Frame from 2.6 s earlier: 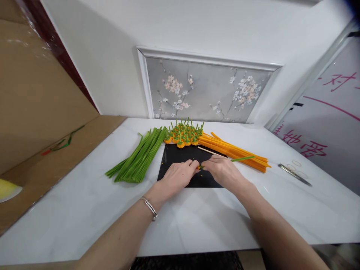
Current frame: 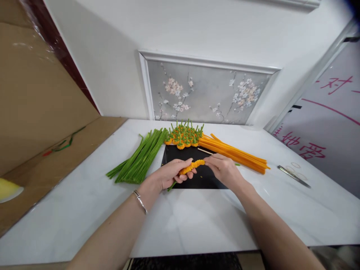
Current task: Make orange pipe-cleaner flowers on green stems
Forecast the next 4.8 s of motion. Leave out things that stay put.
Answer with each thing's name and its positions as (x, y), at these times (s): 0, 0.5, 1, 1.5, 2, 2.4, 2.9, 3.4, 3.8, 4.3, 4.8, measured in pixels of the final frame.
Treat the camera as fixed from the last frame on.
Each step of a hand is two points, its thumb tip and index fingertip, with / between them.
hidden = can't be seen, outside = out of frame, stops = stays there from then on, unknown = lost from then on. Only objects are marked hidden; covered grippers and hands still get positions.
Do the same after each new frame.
orange pipe-cleaner coil on green stem: (192, 166) (196, 163) (194, 162) (196, 160) (193, 158) (196, 155) (196, 157) (195, 159) (197, 159) (198, 156) (202, 153)
left hand: (194, 158)/(195, 173) (195, 157)/(194, 171) (198, 165)/(197, 166) (198, 164)/(199, 162) (199, 162)/(197, 152) (197, 157)/(196, 152) (198, 160)/(198, 155) (202, 161)/(203, 162) (201, 161)/(203, 163) (187, 148)/(196, 161) (197, 164)/(195, 165)
right hand: (207, 161)/(202, 163) (207, 165)/(200, 158) (202, 166)/(199, 163) (203, 164)/(200, 157) (205, 162)/(201, 159) (207, 160)/(206, 151) (210, 158)/(205, 152) (206, 160)/(201, 160) (204, 161)/(199, 159) (214, 154)/(211, 153) (214, 154)/(209, 148)

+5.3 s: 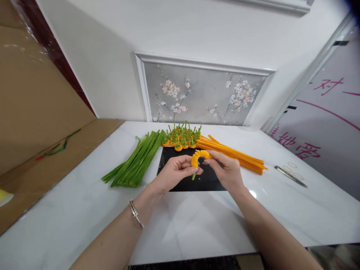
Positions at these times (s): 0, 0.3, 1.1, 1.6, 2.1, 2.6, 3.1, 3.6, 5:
orange pipe-cleaner coil on green stem: (199, 154) (198, 153) (192, 156) (191, 154) (190, 155) stops
left hand: (201, 169)/(200, 165) (199, 167)/(197, 162) (192, 160)/(192, 153) (191, 158)/(188, 152) (191, 155)/(192, 151) (189, 153)/(189, 149) (194, 158)/(196, 152) (189, 156)/(188, 150) (192, 157)/(187, 155)
right hand: (208, 159)/(205, 153) (204, 160)/(205, 155) (204, 168)/(195, 171) (208, 165)/(203, 163) (198, 167)/(197, 172) (200, 166)/(204, 176) (198, 166)/(198, 173) (198, 168)/(199, 175) (194, 167)/(195, 175)

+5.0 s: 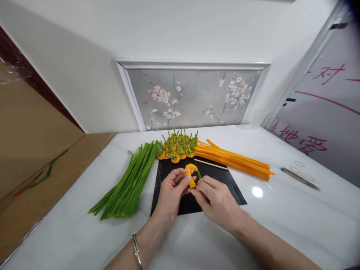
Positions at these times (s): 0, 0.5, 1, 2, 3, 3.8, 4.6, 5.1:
orange pipe-cleaner coil on green stem: (191, 175) (193, 182) (194, 182) (192, 184) (192, 187) (197, 184) stops
left hand: (192, 176)/(186, 172) (189, 178)/(185, 161) (194, 184)/(199, 181) (196, 187)/(198, 178) (196, 188)/(201, 184) (195, 181)/(199, 189) (194, 183)/(198, 183) (195, 184)/(200, 183)
right hand: (195, 189)/(197, 198) (204, 185)/(208, 196) (209, 179)/(208, 185) (208, 182)/(203, 186) (207, 185)/(198, 185) (210, 181)/(204, 180) (208, 183)/(203, 183) (206, 185)/(200, 183)

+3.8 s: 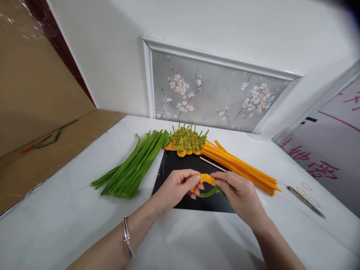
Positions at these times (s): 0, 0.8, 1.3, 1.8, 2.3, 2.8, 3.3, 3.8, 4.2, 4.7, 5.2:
orange pipe-cleaner coil on green stem: (204, 180) (203, 181) (203, 181) (201, 177) (199, 178) (198, 178) (201, 169) (207, 185) (206, 187) (210, 191) (204, 182)
left hand: (202, 177)/(204, 185) (201, 179)/(204, 179) (201, 180)/(205, 180) (197, 176)/(202, 172) (197, 176)/(200, 179) (195, 169)/(193, 177) (196, 166)/(196, 173) (206, 182)/(205, 192) (206, 178)/(205, 177) (210, 181)/(208, 185) (206, 183)/(207, 180)
right hand: (217, 180)/(211, 178) (215, 182)/(209, 181) (212, 184)/(206, 180) (212, 182)/(207, 176) (212, 182)/(207, 177) (212, 184)/(206, 178) (208, 181)/(206, 179) (216, 173)/(211, 175) (209, 179)/(207, 182) (211, 180)/(210, 182) (210, 183)/(209, 181)

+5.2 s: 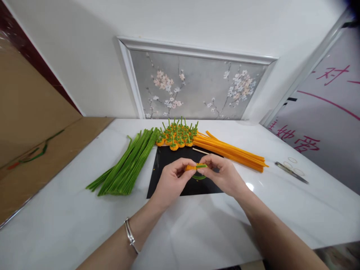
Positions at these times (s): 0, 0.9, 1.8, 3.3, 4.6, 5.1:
orange pipe-cleaner coil on green stem: (193, 169) (195, 173) (197, 181) (194, 170) (198, 168) (198, 170)
left hand: (196, 170)/(196, 166) (194, 174)/(200, 172) (200, 172)/(200, 179) (198, 180)/(198, 158) (193, 170)/(197, 159) (189, 160)/(195, 160)
right hand: (199, 169)/(199, 168) (205, 171)/(195, 174) (209, 160)/(208, 166) (211, 161)/(211, 170) (211, 165)/(207, 169) (208, 166)/(205, 171)

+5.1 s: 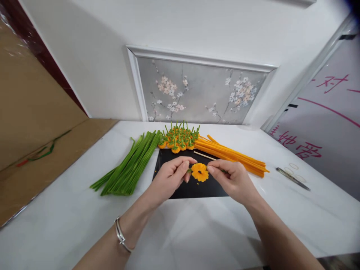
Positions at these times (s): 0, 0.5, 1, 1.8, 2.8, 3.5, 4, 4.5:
orange pipe-cleaner coil on green stem: (200, 172) (198, 168) (199, 170) (199, 176) (202, 165) (191, 173) (193, 178) (195, 175)
left hand: (191, 162)/(197, 163) (197, 171)/(197, 166) (198, 179)/(198, 163) (192, 172)/(193, 181) (199, 173)/(200, 178) (199, 177)/(199, 177) (197, 171)/(199, 175) (198, 171)/(199, 169)
right hand: (210, 168)/(206, 173) (207, 177)/(206, 166) (208, 175)/(202, 167) (209, 170)/(205, 176) (210, 158)/(214, 169) (199, 173)/(203, 183) (204, 171)/(199, 175) (205, 171)/(201, 174)

